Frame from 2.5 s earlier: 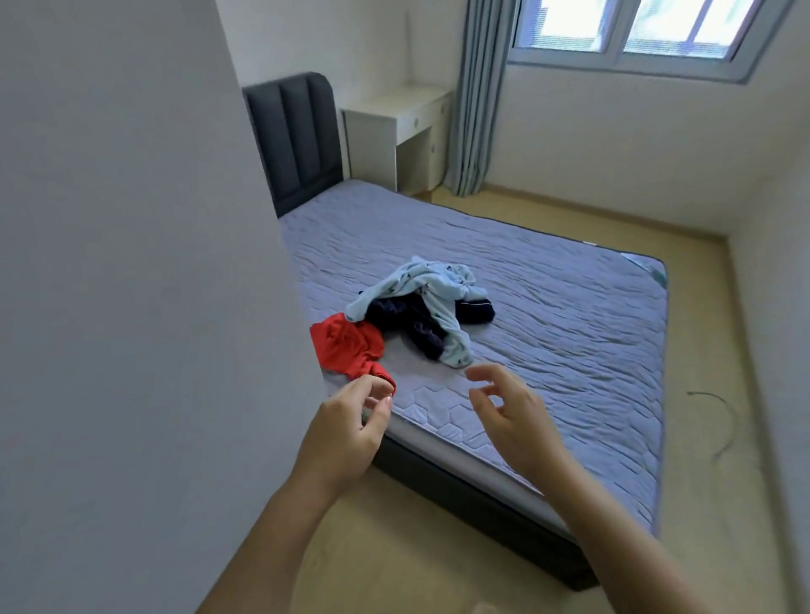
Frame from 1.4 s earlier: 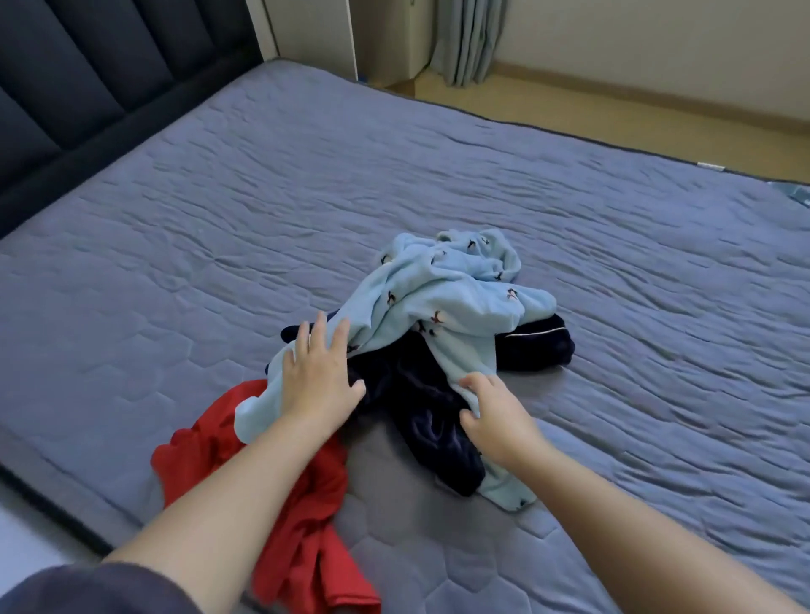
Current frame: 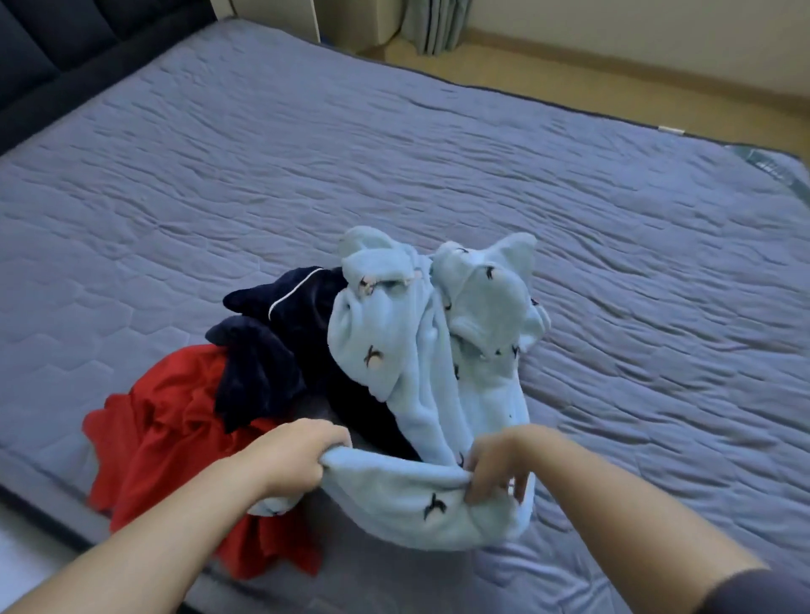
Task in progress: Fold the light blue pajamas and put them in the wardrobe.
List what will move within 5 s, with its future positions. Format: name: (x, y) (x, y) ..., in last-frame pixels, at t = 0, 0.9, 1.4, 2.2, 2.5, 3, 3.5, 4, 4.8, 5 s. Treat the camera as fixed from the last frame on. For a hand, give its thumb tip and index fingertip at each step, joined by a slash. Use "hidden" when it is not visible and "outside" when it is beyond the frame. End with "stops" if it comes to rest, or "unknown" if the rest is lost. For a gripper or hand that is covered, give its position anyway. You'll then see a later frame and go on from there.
light blue pajama top: (437, 373) (470, 448) outside hidden hidden hidden hidden hidden hidden hidden
left hand: (313, 469)/(344, 464) (399, 442)/(407, 439) outside unknown
right hand: (470, 498)/(467, 498) (582, 501)/(585, 505) outside unknown

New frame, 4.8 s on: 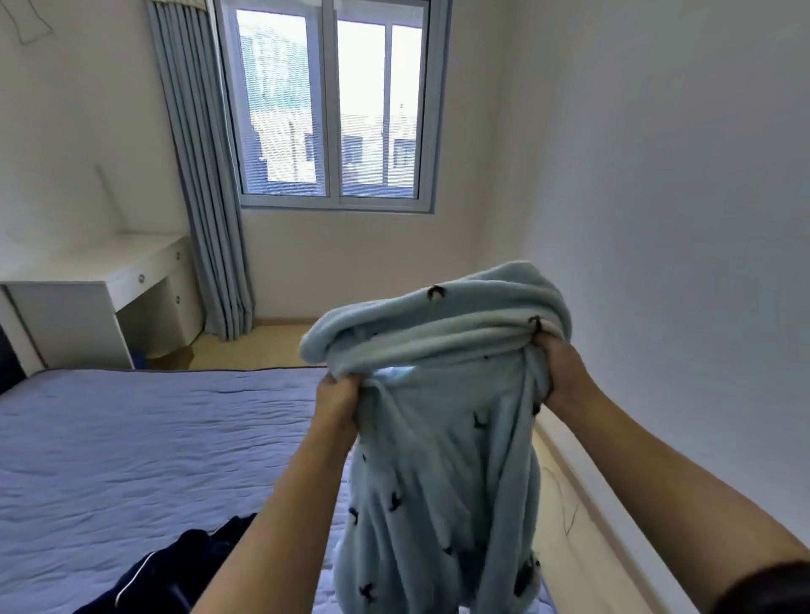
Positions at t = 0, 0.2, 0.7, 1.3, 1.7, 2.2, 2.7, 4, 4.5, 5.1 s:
light blue pajama top: (440, 430) (431, 469) (371, 523) (349, 515) (405, 472) (375, 461) (374, 480) (342, 584) (342, 584) (380, 597)
navy garment with white piping: (177, 572) (177, 572) (177, 572) (177, 572) (177, 572) (177, 572) hidden outside outside outside
left hand: (365, 362)/(369, 365) (388, 350)/(385, 353) (329, 389)/(327, 379) (334, 432)/(323, 398) (366, 410)/(362, 395) (329, 360)/(318, 345) (333, 341)/(332, 333) outside outside outside
right hand: (523, 321)/(514, 328) (482, 427)/(509, 387) (511, 474)/(490, 467) (376, 416)/(361, 397) (400, 346)/(396, 329) (451, 402)/(442, 382) (424, 347)/(432, 339) (135, 606)/(143, 596) outside/(81, 598) outside/(299, 582)

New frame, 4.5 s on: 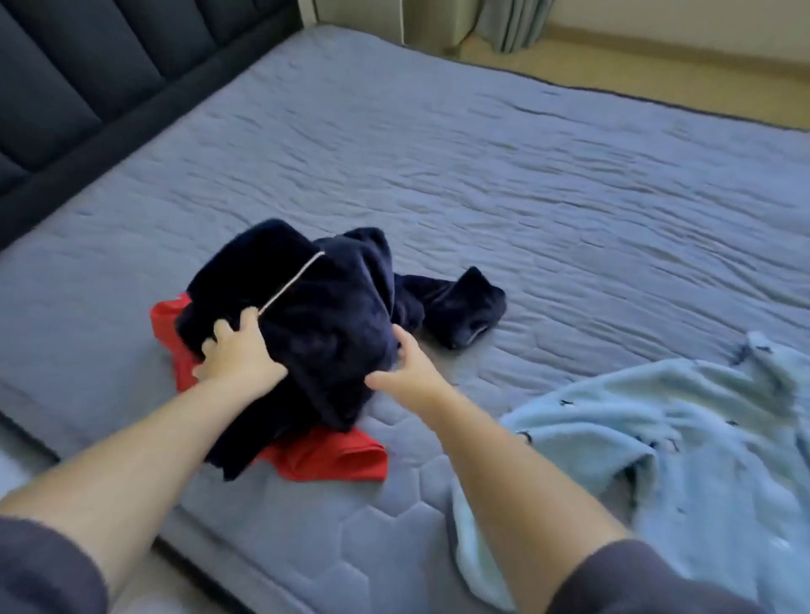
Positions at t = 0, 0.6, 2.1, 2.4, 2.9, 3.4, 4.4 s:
light blue pajama top: (696, 468) (772, 544) (743, 578) (733, 570) (718, 564) (717, 581) (668, 569)
navy garment with white piping: (310, 323) (302, 339) stops
red garment: (310, 449) (358, 468) stops
left hand: (282, 361)/(256, 316) (512, 448)/(494, 442) outside outside outside outside outside
right hand: (365, 378)/(383, 324) (643, 515)/(654, 453) outside outside outside outside outside

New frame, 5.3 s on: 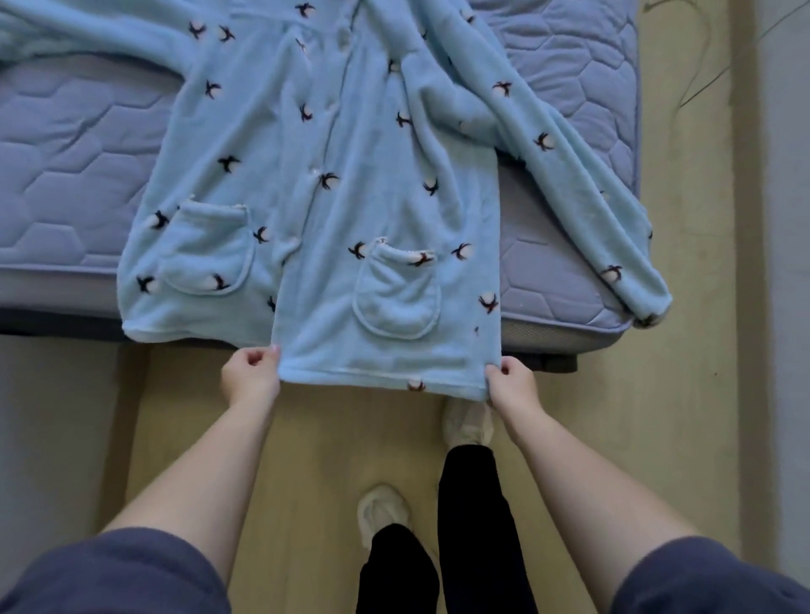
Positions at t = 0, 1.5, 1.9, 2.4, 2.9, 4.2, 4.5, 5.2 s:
light blue pajama top: (335, 177) (363, 152) (363, 152) (346, 122) (354, 119) (350, 214) (375, 213) (383, 242)
left hand: (273, 347)/(273, 354) (68, 230)/(66, 230) outside outside outside outside (332, 26)/(328, 44) (204, 54)/(230, 64)
right hand: (488, 370)/(480, 374) (220, 217)/(228, 197) (146, 113)/(153, 86) (94, 56)/(97, 9) (100, 85)/(111, 53) unknown

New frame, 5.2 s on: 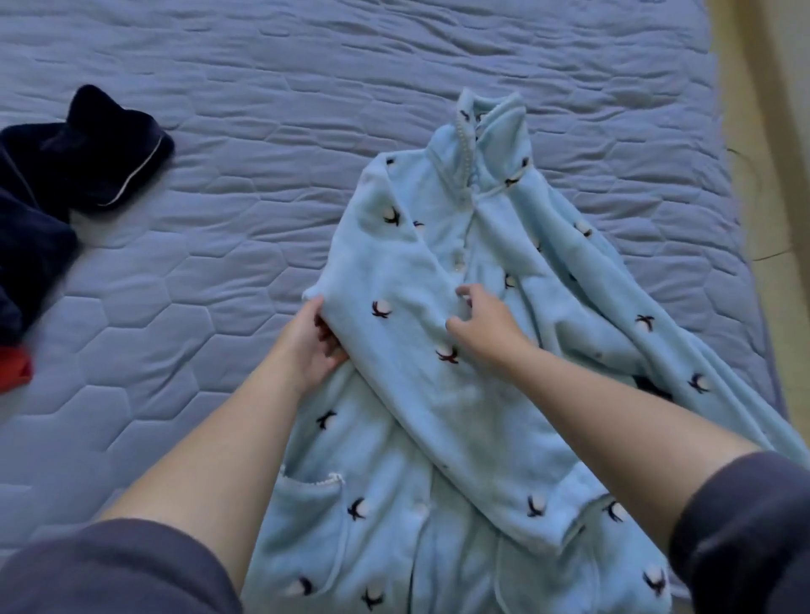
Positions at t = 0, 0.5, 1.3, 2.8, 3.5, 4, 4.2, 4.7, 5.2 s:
light blue pajama top: (449, 392) (488, 358) (447, 328) (440, 366) (392, 366) (367, 372) (373, 379) (369, 411) (366, 388)
left hand: (330, 297)/(350, 298) (286, 283)/(301, 282) (239, 278)/(251, 285) (401, 350)/(406, 358) (483, 403)/(485, 418) (568, 355)/(573, 360) (572, 313)/(572, 317) (551, 227)/(514, 203) (676, 355)/(648, 325)
right hand: (449, 317)/(458, 290) (333, 209)/(334, 202) (294, 184)/(289, 187) (519, 410)/(519, 418) (654, 348)/(684, 328) (780, 246)/(771, 260) (699, 247)/(695, 249) (566, 172)/(572, 181) (730, 287)/(724, 286)

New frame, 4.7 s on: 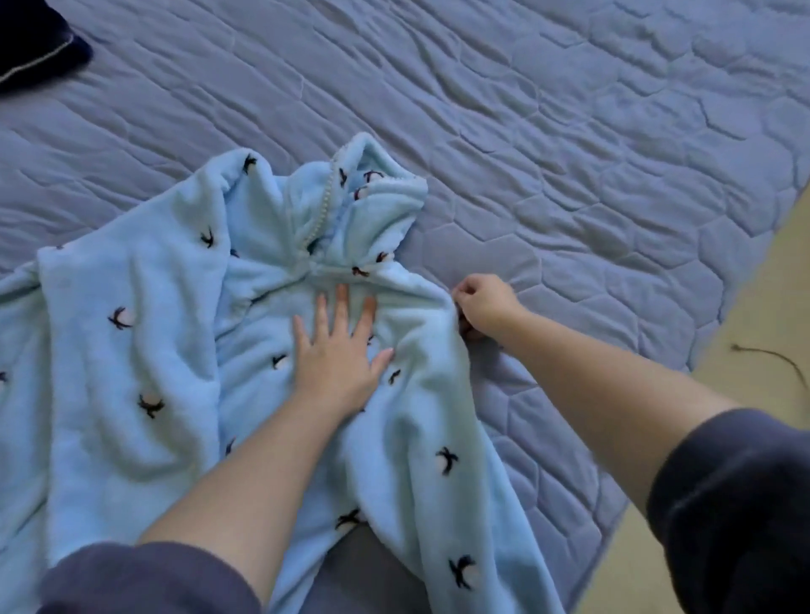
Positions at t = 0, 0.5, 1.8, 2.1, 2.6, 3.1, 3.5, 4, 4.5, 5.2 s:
light blue pajama top: (202, 405) (213, 432) (351, 437) (347, 429) (456, 513) (329, 464) outside outside (23, 480) (111, 441)
left hand: (388, 341)/(367, 291) (410, 585)/(408, 525) (522, 565)/(533, 492) (518, 561)/(533, 489) (607, 484)/(596, 456) (612, 593)/(590, 504) outside outside outside outside
right hand: (459, 288)/(455, 302) (534, 552)/(535, 543) (576, 572)/(545, 560) (554, 574)/(532, 577) outside outside outside outside outside/(33, 495) (377, 350)/(390, 339)

